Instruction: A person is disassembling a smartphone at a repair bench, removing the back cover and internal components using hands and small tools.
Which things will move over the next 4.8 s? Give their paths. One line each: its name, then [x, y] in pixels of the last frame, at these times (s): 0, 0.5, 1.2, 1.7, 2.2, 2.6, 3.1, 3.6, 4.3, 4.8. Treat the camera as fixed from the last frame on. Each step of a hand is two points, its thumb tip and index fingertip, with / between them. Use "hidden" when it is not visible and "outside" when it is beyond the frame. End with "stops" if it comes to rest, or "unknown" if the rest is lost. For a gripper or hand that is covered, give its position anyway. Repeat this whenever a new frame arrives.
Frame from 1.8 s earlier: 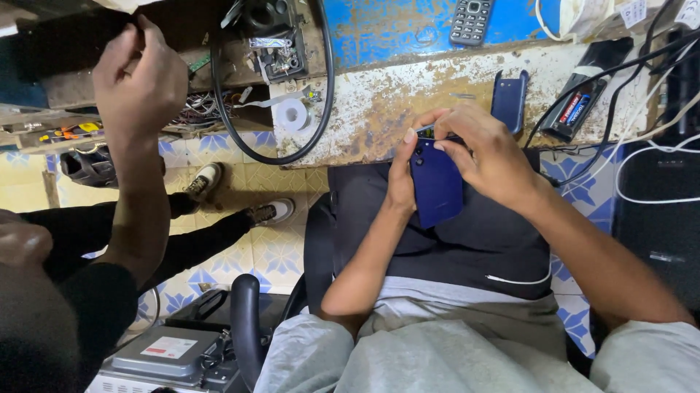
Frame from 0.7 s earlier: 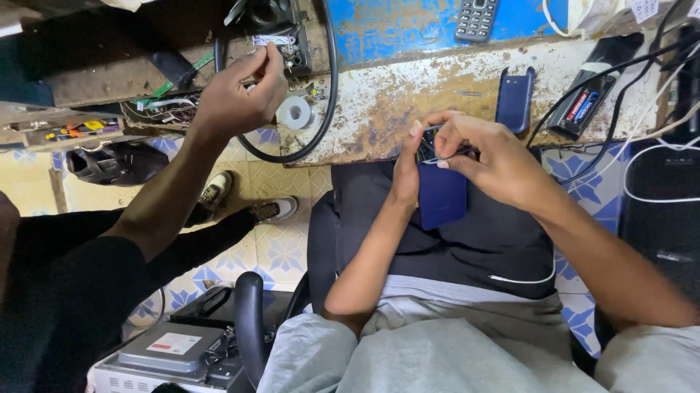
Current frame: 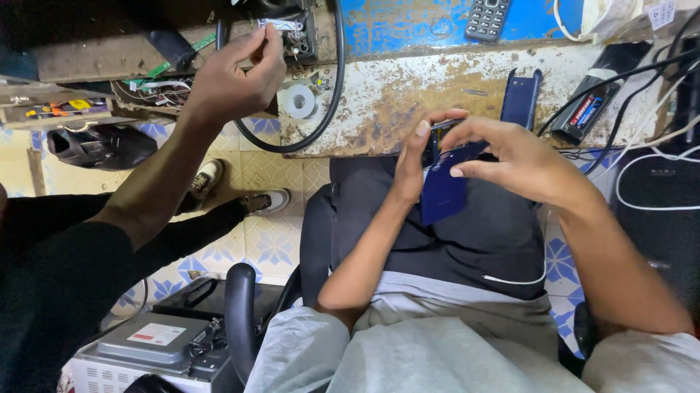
smartphone body: [439, 167] [437, 163] [424, 158] [427, 155] [432, 156] [429, 158] [426, 155] [449, 128] [441, 131] [435, 130]
navy smartphone back cover: [446, 183] [446, 205] [439, 184] [462, 186] [455, 181] [452, 173] [467, 187] [479, 164] [475, 167] [470, 179]
left hand: [427, 124]/[462, 115] [403, 120]/[446, 106] [389, 122]/[429, 103] [384, 128]/[419, 98] [395, 131]/[428, 103] [389, 129]/[425, 104] [376, 125]/[415, 99] [435, 137]/[461, 116] [426, 132]/[468, 108] [432, 126]/[462, 100]
right hand: [453, 172]/[442, 150] [466, 195]/[455, 198] [453, 192]/[439, 156] [464, 184]/[464, 174] [454, 185]/[458, 158] [449, 187]/[458, 170] [455, 194]/[458, 187] [463, 172]/[471, 164] [457, 173]/[456, 166] [456, 178]/[457, 174]

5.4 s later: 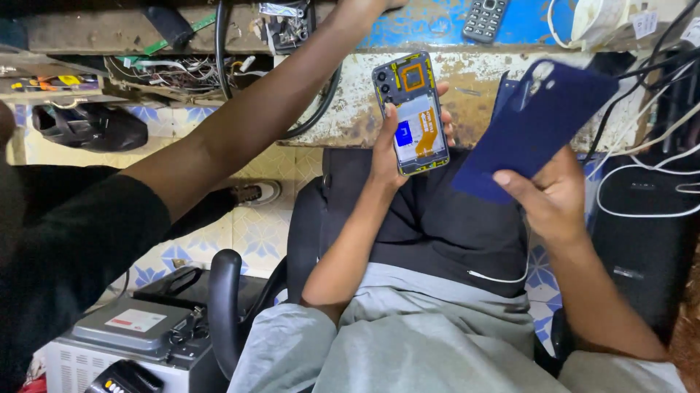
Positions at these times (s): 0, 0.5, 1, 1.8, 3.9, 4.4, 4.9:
smartphone body: [411, 114] [412, 110] [411, 112] [406, 106] [394, 106] [386, 111] [391, 104]
navy smartphone back cover: [534, 131] [535, 115] [480, 118] [461, 94] [452, 87] stops
left hand: [391, 108]/[445, 87] [369, 103]/[447, 87] [371, 105]/[445, 86] [364, 105]/[440, 79] [360, 105]/[419, 76] [351, 106]/[405, 92] [354, 103]/[404, 80]
right hand: [501, 172]/[523, 130] [503, 140]/[516, 117] [490, 130]/[492, 116] [461, 144]/[469, 117] [438, 107]/[433, 92] unknown

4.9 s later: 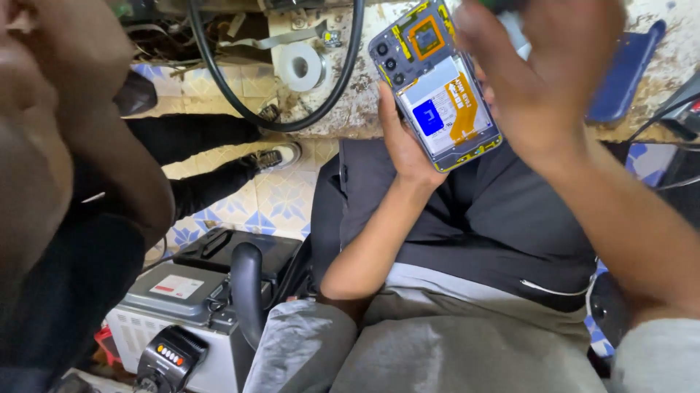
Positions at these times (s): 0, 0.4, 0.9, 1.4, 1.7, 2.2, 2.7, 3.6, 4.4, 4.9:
smartphone body: [434, 87] [446, 98] [463, 99] [457, 93] [456, 90] [456, 91] [500, 135] [535, 182] [540, 195] [526, 182]
green screwdriver: [498, 4] [589, 128] [618, 151] [578, 131] [574, 119] [602, 120] [590, 96] [580, 202] [578, 211] [580, 199]
left hand: [381, 87]/[454, 49] [391, 95]/[486, 48] [407, 96]/[502, 45] [402, 85]/[499, 39] [401, 82]/[501, 36] [400, 84]/[499, 37] [485, 155]/[560, 101] [525, 215]/[598, 173] [537, 226]/[601, 192] [512, 210]/[590, 180]
right hand: [479, 20]/[523, 14] [619, 150]/[620, 137] [652, 163]/[645, 160] [620, 146]/[605, 140] [623, 138]/[611, 125] [649, 140]/[638, 127] [595, 131]/[596, 103] [641, 110]/[635, 104] outside/[685, 118] outside/[678, 132]

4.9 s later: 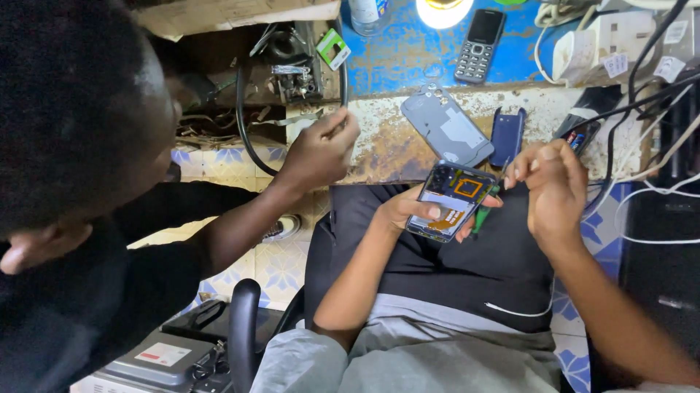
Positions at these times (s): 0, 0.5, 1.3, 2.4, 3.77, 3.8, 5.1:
smartphone body: [450, 201] [454, 204] [388, 169] [389, 152] [390, 154] [389, 154] [395, 154]
green screwdriver: [483, 210] [486, 213] [428, 159] [425, 212] [433, 211] [432, 212] [433, 217]
left hand: [439, 215]/[493, 201] [441, 222]/[491, 206] [366, 175]/[427, 139] [348, 152]/[411, 115] [346, 156]/[407, 112] [349, 157]/[407, 112] [354, 157]/[414, 113]
right hand: [544, 152]/[535, 168] [520, 161]/[508, 159] [452, 187]/[442, 158] [447, 224]/[441, 214] [446, 215]/[447, 211] [445, 218]/[446, 212] [436, 219]/[440, 217]

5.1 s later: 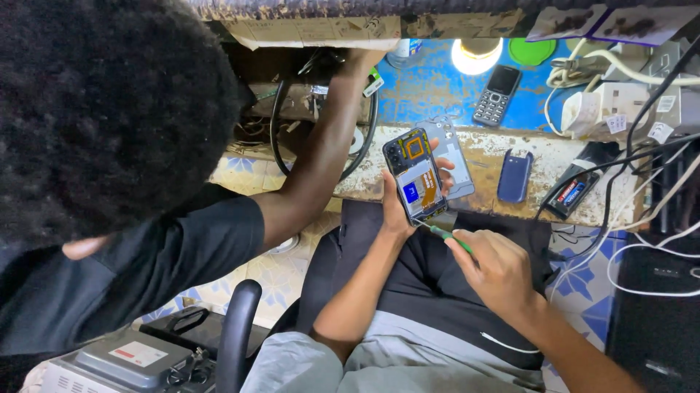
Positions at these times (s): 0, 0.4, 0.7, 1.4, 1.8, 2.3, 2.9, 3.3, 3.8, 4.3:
smartphone body: [416, 176] [418, 181] [416, 181] [435, 173] [445, 164] [447, 160] [450, 162] [451, 162] [451, 161] hidden
green screwdriver: [446, 236] [492, 191] [486, 169] [486, 163] stops
left hand: [378, 173]/[436, 142] [385, 171]/[438, 146] [389, 171]/[434, 155] [437, 161]/[424, 150] [444, 162]/[437, 147] [434, 150]/[431, 127] outside outside outside [485, 219]/[514, 164]
right hand: [449, 237]/[453, 236] [493, 206]/[486, 201] [484, 197]/[480, 178] [435, 229]/[461, 184] [454, 206]/[470, 175] [458, 201]/[466, 176] [462, 202]/[466, 184] [464, 202]/[466, 185] [463, 201]/[465, 186] [491, 223]/[493, 210]

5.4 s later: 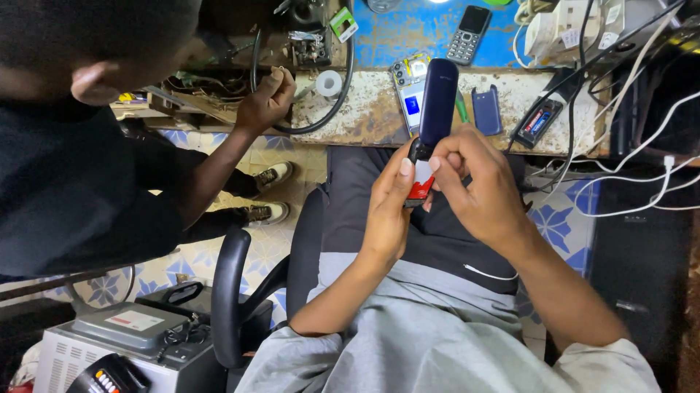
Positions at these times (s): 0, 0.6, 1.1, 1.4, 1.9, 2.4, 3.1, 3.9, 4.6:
navy flip phone: [432, 133] [411, 138] [417, 139] [420, 142] [420, 146] [416, 146] [401, 144] [413, 151] [410, 146]
red and white phone battery: [421, 180] [407, 182] [406, 187] [412, 185] [414, 185] [411, 180] [409, 197] [414, 210] [408, 203]
left hand: [409, 166]/[424, 139] [408, 156]/[420, 155] [404, 168]/[426, 141] [409, 167]/[429, 140] [410, 170]/[426, 144] [406, 163]/[427, 144] [410, 169]/[414, 150] [419, 188]/[422, 148] [417, 181]/[421, 135]
right hand: [434, 155]/[435, 159] [429, 167]/[419, 159] [432, 165]/[419, 150] [426, 168]/[426, 160] [428, 161]/[430, 163] [440, 152]/[448, 148] [419, 166]/[416, 161] [424, 168]/[425, 165] [428, 164]/[419, 160]

